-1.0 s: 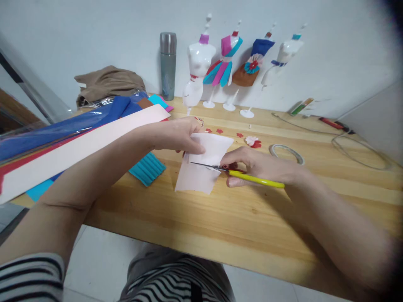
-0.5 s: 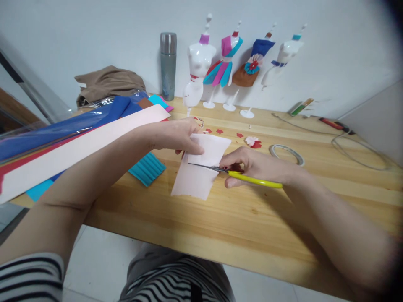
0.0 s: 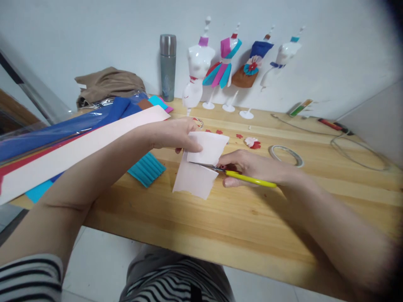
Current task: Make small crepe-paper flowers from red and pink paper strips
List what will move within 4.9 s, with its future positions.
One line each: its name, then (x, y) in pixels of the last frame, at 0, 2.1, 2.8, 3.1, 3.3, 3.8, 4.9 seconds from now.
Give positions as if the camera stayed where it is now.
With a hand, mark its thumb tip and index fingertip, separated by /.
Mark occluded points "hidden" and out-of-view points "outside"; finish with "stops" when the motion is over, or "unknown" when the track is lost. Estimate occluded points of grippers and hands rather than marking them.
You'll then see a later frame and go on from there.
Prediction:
scissors with red and yellow handles: (228, 173) (216, 177) (213, 174) stops
pale pink crepe paper piece: (207, 148) (210, 145) (217, 139) (215, 141) (211, 144) (210, 145) (244, 104)
left hand: (199, 155)/(193, 151) (208, 153)/(206, 151) (210, 145)/(199, 148) (209, 142)/(201, 147) (210, 146)/(197, 149) (208, 139)/(195, 144) (245, 113)/(233, 99)
right hand: (221, 186)/(210, 179) (226, 183)/(223, 180) (219, 141)/(222, 143) (235, 130)/(230, 129) (227, 148)/(226, 127) (221, 149)/(220, 146) (261, 109)/(257, 109)

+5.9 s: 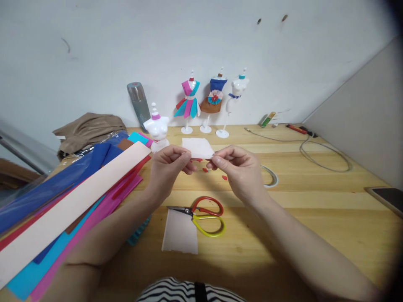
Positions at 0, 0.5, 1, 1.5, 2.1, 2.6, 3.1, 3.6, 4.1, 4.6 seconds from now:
right hand: (209, 156)/(215, 160) (209, 157)/(217, 161) (212, 157)/(224, 157) (216, 155)/(217, 152) (213, 159)/(213, 153) (213, 156)/(212, 153) (211, 157)/(215, 155) (210, 158)/(217, 158) (211, 160)/(211, 157) (213, 156)/(210, 157)

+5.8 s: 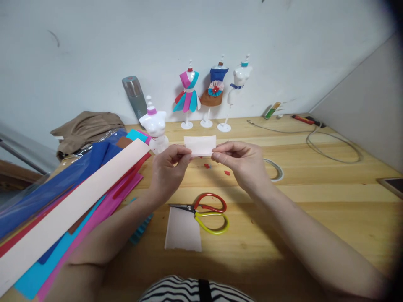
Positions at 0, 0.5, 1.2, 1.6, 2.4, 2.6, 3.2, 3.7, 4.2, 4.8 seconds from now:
left hand: (190, 156)/(190, 155) (191, 154)/(192, 154) (188, 154)/(194, 148) (189, 153)/(193, 152) (197, 159)/(192, 146) (193, 158)/(194, 149) (191, 156)/(195, 154) stops
right hand: (209, 155)/(214, 152) (210, 154)/(215, 152) (214, 151)/(209, 154) (212, 151)/(213, 149) (210, 154)/(210, 152) (211, 154)/(209, 153) (214, 152)/(206, 156) (211, 154)/(210, 155) (212, 155)/(213, 153) (214, 156)/(210, 159)

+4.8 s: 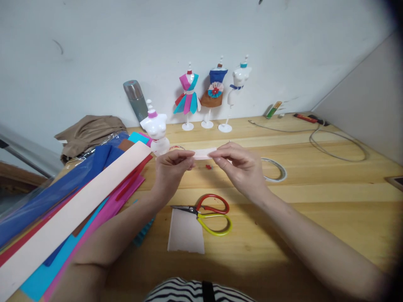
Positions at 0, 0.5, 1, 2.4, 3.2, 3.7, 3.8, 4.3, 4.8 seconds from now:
pale pink crepe paper piece: (202, 154) (202, 154) (203, 155) (203, 156) (192, 166) (194, 164) (195, 164) (191, 167) (184, 171)
left hand: (196, 158)/(194, 155) (193, 157)/(196, 154) (195, 158)/(193, 158) (196, 158)/(189, 147) (207, 167)/(202, 166) (201, 163)/(192, 172) (199, 161)/(190, 171) (206, 169)/(202, 169) (191, 171)/(186, 174)
right hand: (215, 157)/(211, 160) (215, 154)/(209, 155) (214, 155)/(212, 158) (215, 155)/(216, 150) (206, 166)/(208, 158) (207, 167)/(209, 159) (208, 166)/(211, 157) (207, 167)/(210, 160) (207, 168)/(204, 168)

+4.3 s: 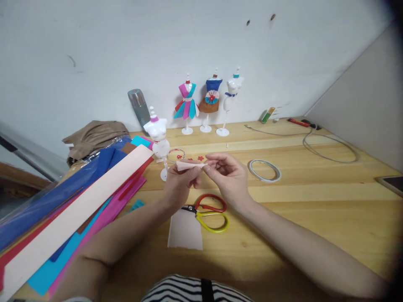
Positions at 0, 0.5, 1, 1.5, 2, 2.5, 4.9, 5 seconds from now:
scissors with red and yellow handles: (201, 211) (201, 211) (200, 214) (205, 207) (212, 214) (219, 221) hidden (218, 224)
pale pink crepe paper piece: (190, 166) (183, 170) (181, 197) (172, 199) (177, 204) (177, 206) (180, 208) (180, 209)
pale pink crepe paper square: (185, 230) (185, 230) (185, 230) (185, 219) (190, 249) stops
left hand: (202, 167)/(200, 168) (189, 169)/(185, 173) (185, 193)/(179, 196) (177, 196)/(172, 199) (183, 202)/(181, 203) (182, 207)/(177, 204) (185, 208)/(180, 208) (185, 209)/(180, 208)
right hand: (204, 166)/(206, 159) (204, 167)/(201, 167) (215, 214)/(193, 203) (219, 210)/(198, 194) (216, 217)/(205, 206) (211, 225)/(211, 212) unknown

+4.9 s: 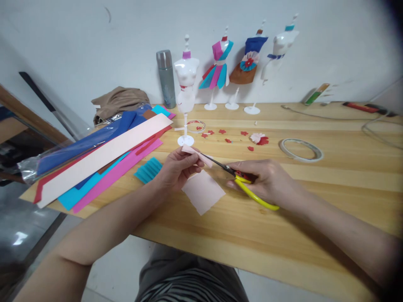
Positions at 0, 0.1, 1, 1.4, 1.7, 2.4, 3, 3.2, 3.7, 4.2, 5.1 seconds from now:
scissors with red and yellow handles: hidden (237, 177) (236, 169) (232, 169) (222, 166) stops
pale pink crepe paper piece: (198, 155) (198, 155) (197, 155) (200, 157) (204, 163) (205, 165) (210, 175) (213, 175) (213, 170) (213, 163) (213, 162)
left hand: (204, 155)/(198, 156) (203, 155)/(198, 156) (202, 155)/(196, 149) (202, 158)/(198, 153) (210, 163)/(204, 163) (202, 156)/(204, 163) (220, 177)/(218, 174) (220, 179)/(220, 174) (217, 166)/(207, 176) (216, 170)/(214, 166) (215, 167)/(214, 163)

